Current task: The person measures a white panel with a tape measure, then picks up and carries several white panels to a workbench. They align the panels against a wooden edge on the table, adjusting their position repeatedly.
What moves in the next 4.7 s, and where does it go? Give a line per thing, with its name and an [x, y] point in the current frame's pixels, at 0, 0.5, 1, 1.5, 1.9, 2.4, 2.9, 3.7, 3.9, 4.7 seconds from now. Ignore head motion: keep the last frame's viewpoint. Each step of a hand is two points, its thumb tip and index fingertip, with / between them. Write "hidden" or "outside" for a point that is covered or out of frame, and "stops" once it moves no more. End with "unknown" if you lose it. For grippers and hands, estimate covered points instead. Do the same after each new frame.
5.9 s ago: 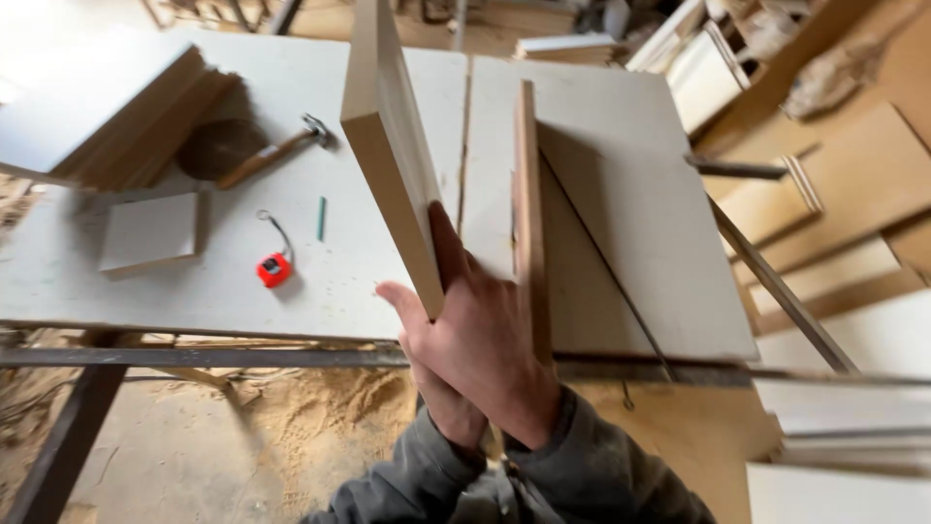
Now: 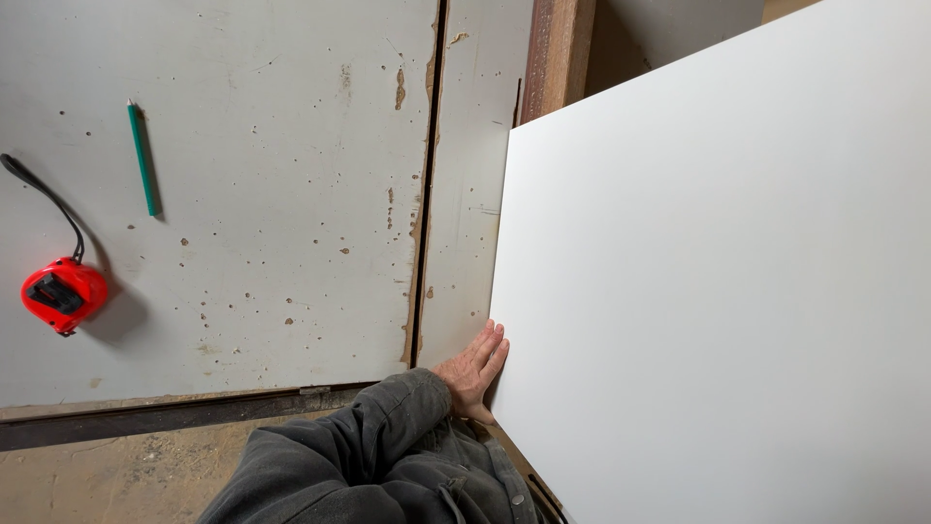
large white panel: [727, 284] [728, 271] [744, 279] [694, 308] [678, 287] [662, 253] [659, 199] [661, 157] [657, 141] [656, 32]
left hand: [491, 427]/[502, 340] [493, 423]/[503, 336] [494, 421]/[502, 328] [488, 424]/[494, 323] [489, 397]/[496, 293] [492, 355]/[501, 248] [498, 304]/[511, 191] [518, 221]/[536, 116] [520, 206]/[537, 100] [538, 127]/[507, 36]

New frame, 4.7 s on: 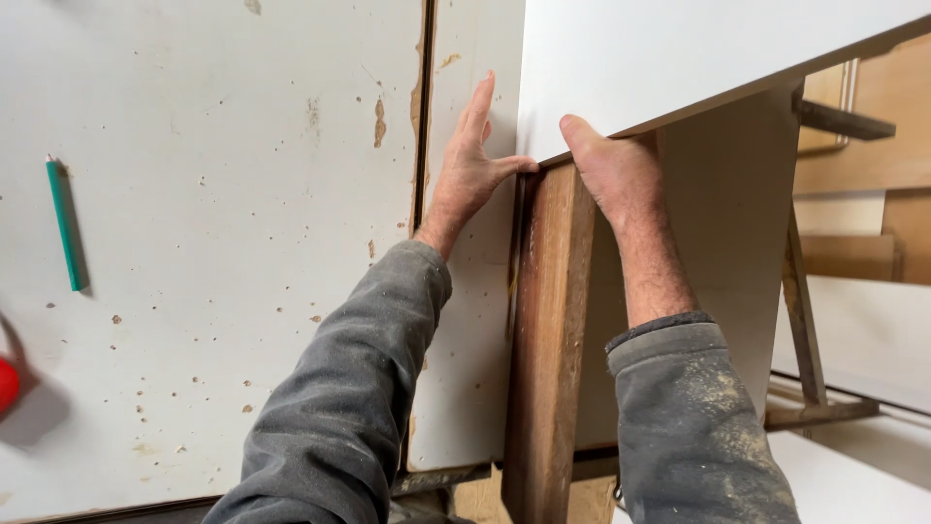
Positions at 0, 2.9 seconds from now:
large white panel: [684, 58] outside
left hand: [541, 177]/[497, 74] outside
right hand: [564, 122]/[583, 134] outside

